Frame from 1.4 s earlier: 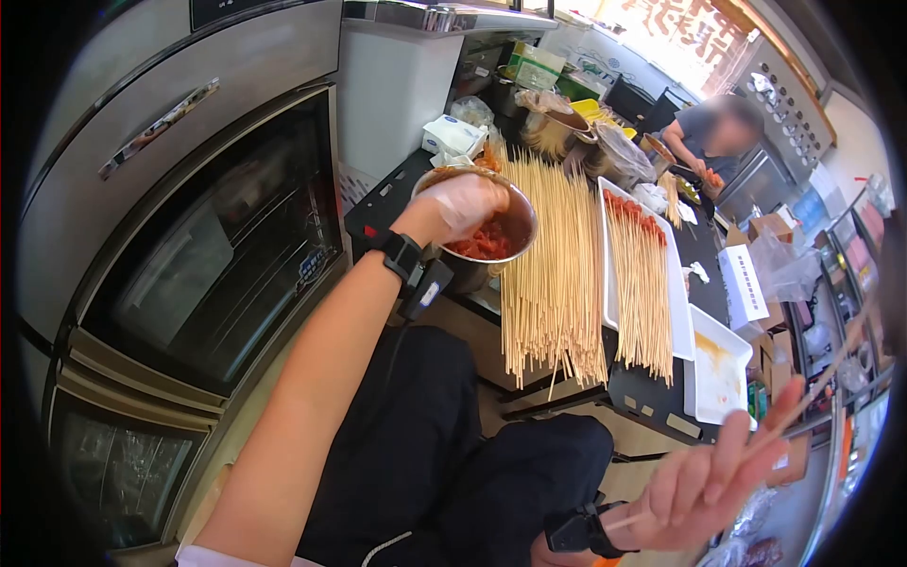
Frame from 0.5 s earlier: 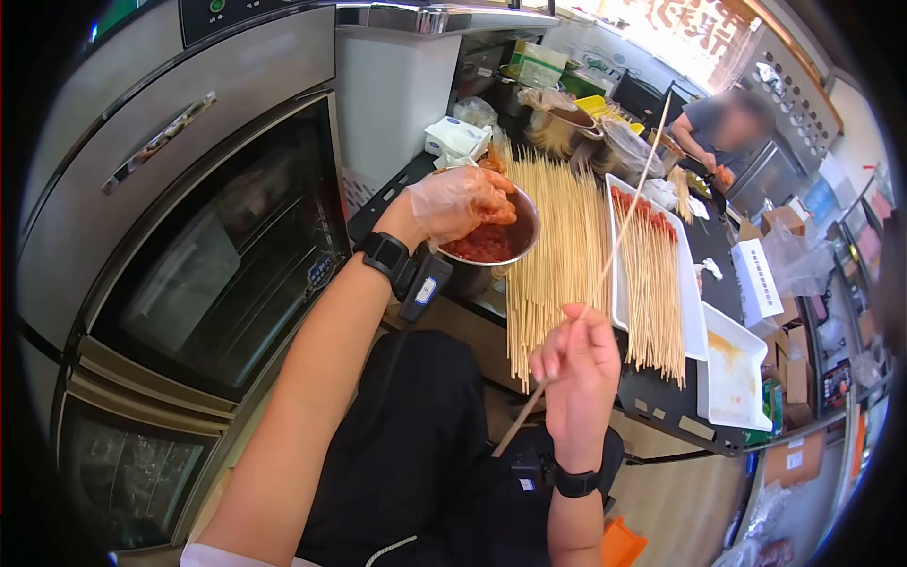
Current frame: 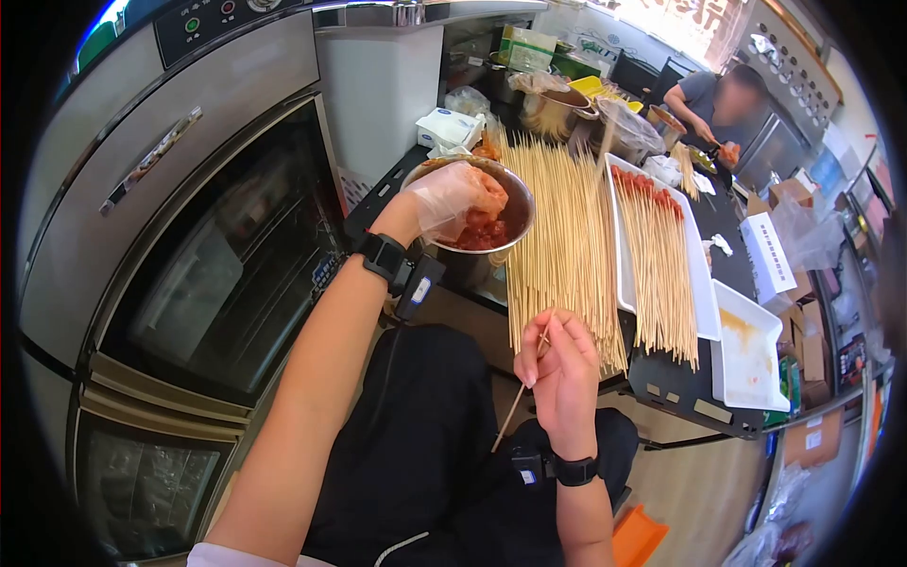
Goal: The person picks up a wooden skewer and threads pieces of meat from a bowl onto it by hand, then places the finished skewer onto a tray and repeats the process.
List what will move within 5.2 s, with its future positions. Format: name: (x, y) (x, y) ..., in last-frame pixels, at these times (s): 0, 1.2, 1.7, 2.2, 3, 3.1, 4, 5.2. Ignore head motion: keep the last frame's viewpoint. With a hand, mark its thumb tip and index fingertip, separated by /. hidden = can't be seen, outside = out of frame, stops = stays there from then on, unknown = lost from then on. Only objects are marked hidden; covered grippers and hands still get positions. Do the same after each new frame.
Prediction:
wooden skewer: (564, 295) (517, 332) (504, 336) (495, 334) (500, 330) (498, 327) (519, 320) hidden
piece of red marinated meat: (482, 207) (475, 163) (483, 165) (481, 161) (484, 161) (468, 162) (496, 172) hidden
left hand: (490, 218)/(497, 216) (474, 141)/(486, 149) (481, 154)/(491, 158) (483, 153)/(483, 150) (485, 148)/(490, 154) (471, 142)/(480, 148) (485, 144)/(505, 173) (487, 160)/(495, 172)
right hand: (561, 315)/(541, 308) (522, 337)/(515, 298) (504, 327)/(501, 292) (492, 325)/(495, 286) (496, 325)/(501, 281) (492, 325)/(498, 282) (522, 303)/(527, 264) (579, 262)/(581, 259)

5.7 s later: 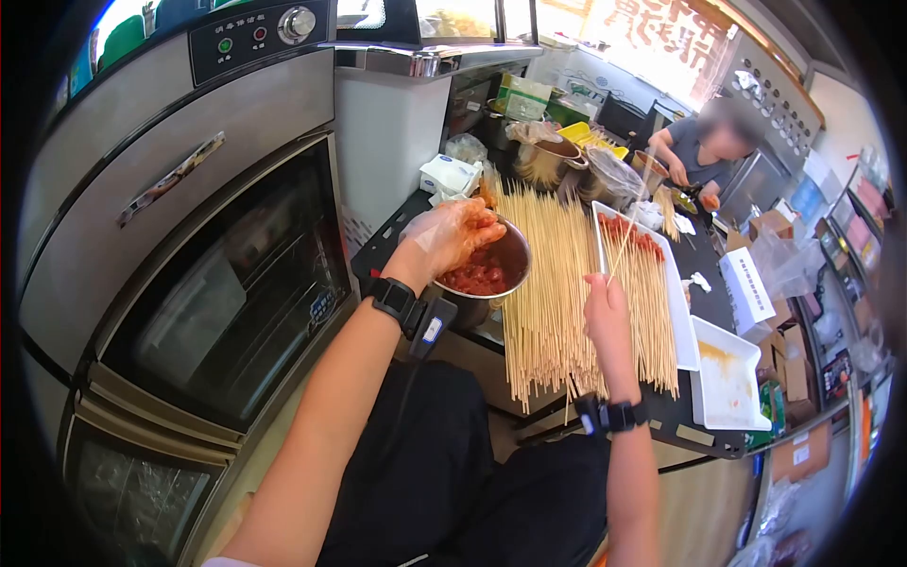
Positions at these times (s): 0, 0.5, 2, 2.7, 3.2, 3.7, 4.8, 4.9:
wooden skewer: (611, 278) (582, 287) (505, 370) (502, 369) (484, 363) (473, 356) (477, 348) (480, 351)
left hand: (493, 220)/(492, 225) (487, 225)/(484, 235) (477, 201)/(496, 217) (480, 203)/(493, 222) (470, 198)/(494, 216) stops
right hand: (597, 280)/(587, 282) (563, 342)/(555, 319) (503, 376)/(495, 351) (500, 366)/(495, 347) (482, 349)/(477, 332) (472, 327)/(472, 308) (478, 324)/(473, 309) (480, 322)/(477, 307)

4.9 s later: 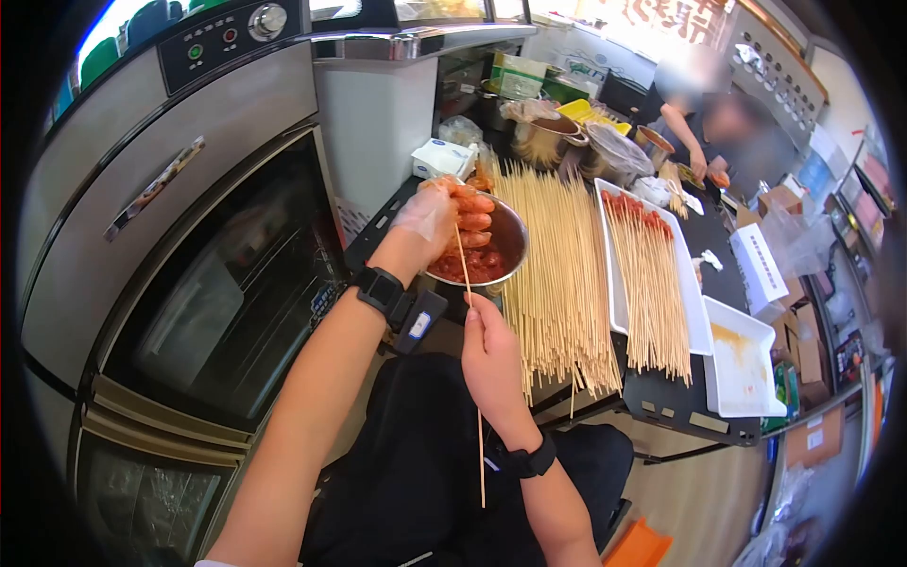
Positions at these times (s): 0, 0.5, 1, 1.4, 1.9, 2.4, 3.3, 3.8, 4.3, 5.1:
wooden skewer: (473, 343) (469, 340) (662, 305) hidden hidden hidden hidden hidden hidden hidden
wooden skewer: hidden hidden hidden hidden hidden (606, 264) (718, 384) (705, 395) (639, 324) (531, 359)
piece of red marinated meat: (455, 201) (454, 201) (658, 216) hidden hidden hidden hidden hidden hidden hidden
piece of red marinated meat: hidden hidden hidden hidden hidden (480, 225) (478, 215) (476, 213) (475, 209) (473, 192)
left hand: (454, 182)/(474, 196) (444, 172)/(467, 187) (490, 176)/(489, 203) (497, 250)/(483, 254) (496, 256)/(473, 259) (483, 230)/(490, 227) (490, 204)/(499, 210) (481, 187)/(489, 208) (485, 197)/(496, 202) (469, 178)/(483, 187)
right hand: (472, 312)/(469, 296) (471, 368)/(470, 345) (659, 367)/(657, 352) (676, 318)/(677, 317) (577, 301)/(580, 299) (596, 297)/(604, 286) (618, 328)/(612, 311) (742, 349)/(680, 315) (627, 335)/(619, 296) (529, 338)/(511, 311)

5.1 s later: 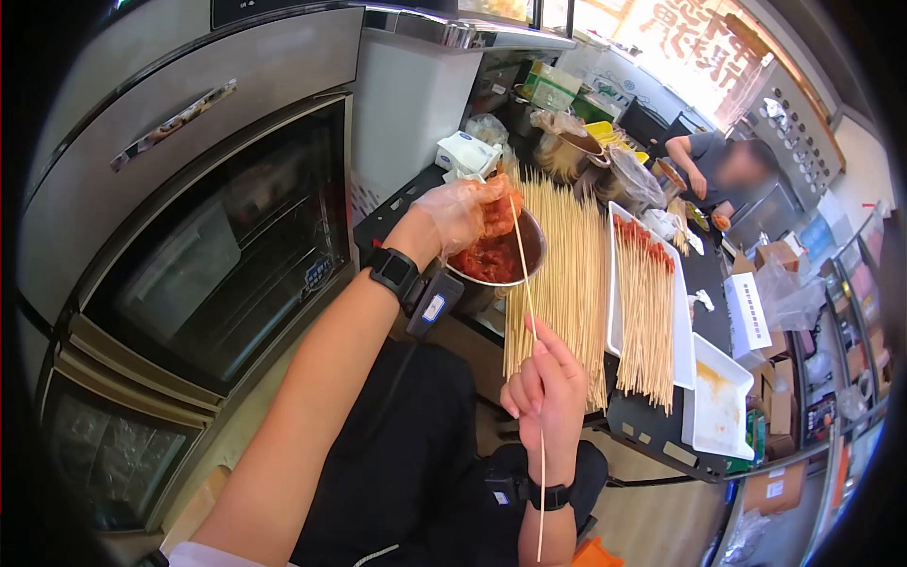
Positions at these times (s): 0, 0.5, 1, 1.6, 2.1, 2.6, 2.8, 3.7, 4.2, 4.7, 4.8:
wooden skewer: (539, 366) (527, 375) (500, 371) (499, 368) (498, 373) (488, 357) (493, 343) (496, 336) (655, 322) hidden hidden
piece of red marinated meat: (505, 193) (493, 200) (493, 201) (494, 203) (495, 202) (495, 199) (499, 193) (495, 196) (658, 248) hidden hidden
left hand: (504, 178)/(515, 189) (506, 177)/(512, 186) (504, 183)/(511, 189) (508, 182)/(513, 206) (507, 184)/(511, 203) (501, 178)/(507, 203) (500, 177)/(507, 207) (491, 173)/(501, 189) (522, 197)/(519, 220) (509, 268)/(502, 263) (498, 271)/(492, 267)
right hand: (541, 345)/(526, 316) (529, 359)/(515, 331) (501, 349)/(502, 319) (502, 350)/(505, 320) (499, 348)/(500, 320) (486, 320)/(495, 288) (494, 307)/(501, 277) (495, 400)/(505, 367) (642, 379)/(639, 378) (626, 317)/(629, 314) (595, 313)/(599, 307)

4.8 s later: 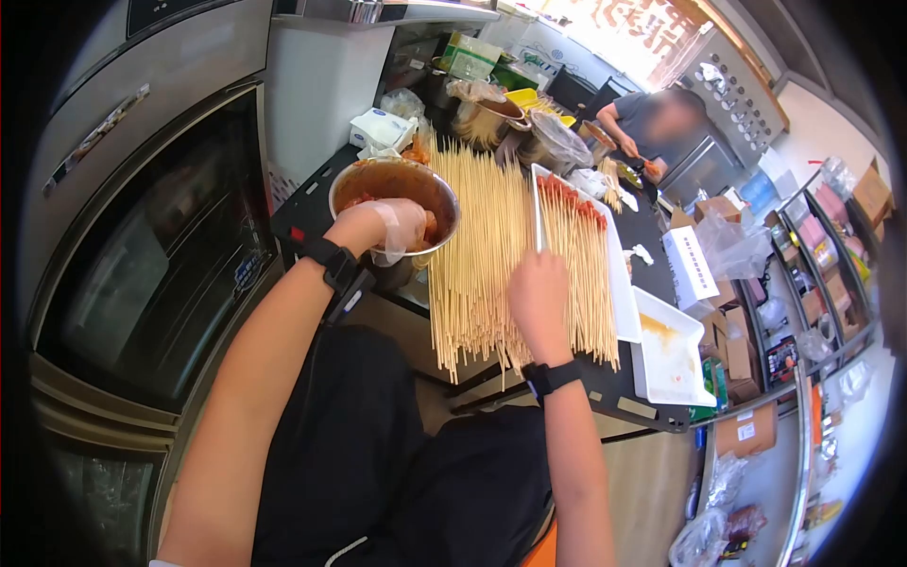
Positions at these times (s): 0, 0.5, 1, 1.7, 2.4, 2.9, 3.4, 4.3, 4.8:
wooden skewer: hidden hidden (629, 261) (546, 325) (445, 332) (442, 334) (443, 334) (439, 340) (432, 335)
piece of red marinated meat: hidden (422, 204) (408, 194) (410, 188) (400, 171) stops
left hand: (416, 242)/(410, 240) (416, 213)/(423, 216) (416, 186)/(429, 185) (417, 162)/(430, 172) (397, 145)/(415, 153) (399, 145)/(414, 154) (406, 145)/(419, 156) (413, 148)/(420, 160) (414, 154)/(425, 161)
right hand: (523, 275)/(526, 268) (509, 267)/(509, 270) (553, 309)/(547, 289) (562, 301)/(543, 265) (445, 331)/(429, 311) (438, 334)/(427, 315) (440, 336)/(431, 320) (438, 337)/(432, 322) (431, 322)/(427, 305)

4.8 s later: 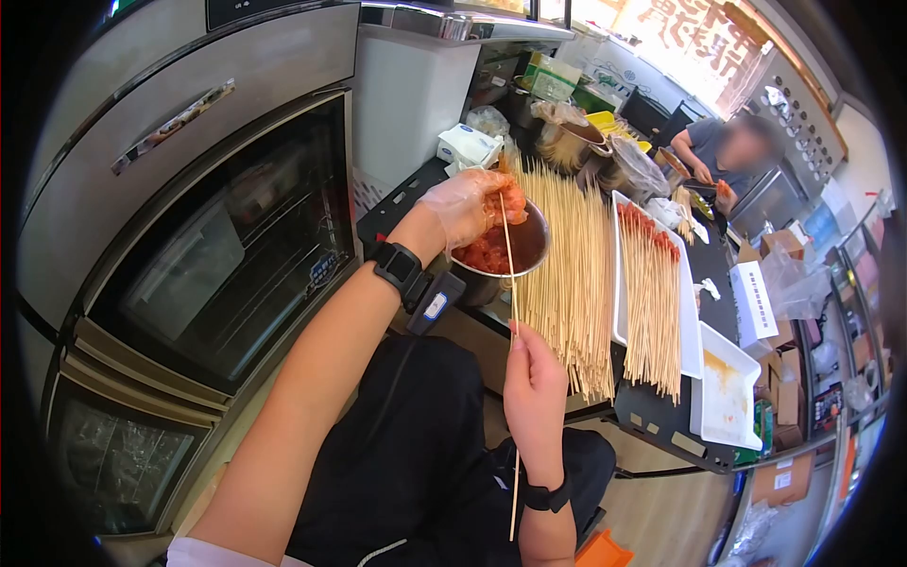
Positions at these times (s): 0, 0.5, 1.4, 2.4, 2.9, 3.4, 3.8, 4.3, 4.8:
wooden skewer: (517, 354) (594, 338) hidden hidden hidden hidden hidden hidden hidden
wooden skewer: hidden hidden hidden (719, 330) (581, 333) (527, 362) (528, 360) (525, 363) (517, 363)
piece of red marinated meat: (500, 193) (607, 196) hidden hidden hidden hidden hidden hidden hidden
piece of red marinated meat: hidden hidden hidden (505, 211) (503, 198) (498, 191) stops
left hand: (509, 176)/(519, 184) (521, 200)/(530, 204) (504, 262)/(497, 257) (506, 226)/(513, 214) (502, 172)/(511, 181) (503, 179)/(509, 177) (503, 182)/(508, 178) (512, 185)/(516, 183) (504, 189)/(510, 186)
right hand: (518, 342)/(515, 325) (595, 322)/(595, 305) (597, 324)/(598, 321) (625, 338)/(627, 332) (564, 391)/(565, 367) (531, 425)/(536, 393) (529, 426)/(536, 394) (527, 424)/(531, 393) (517, 421)/(523, 390)

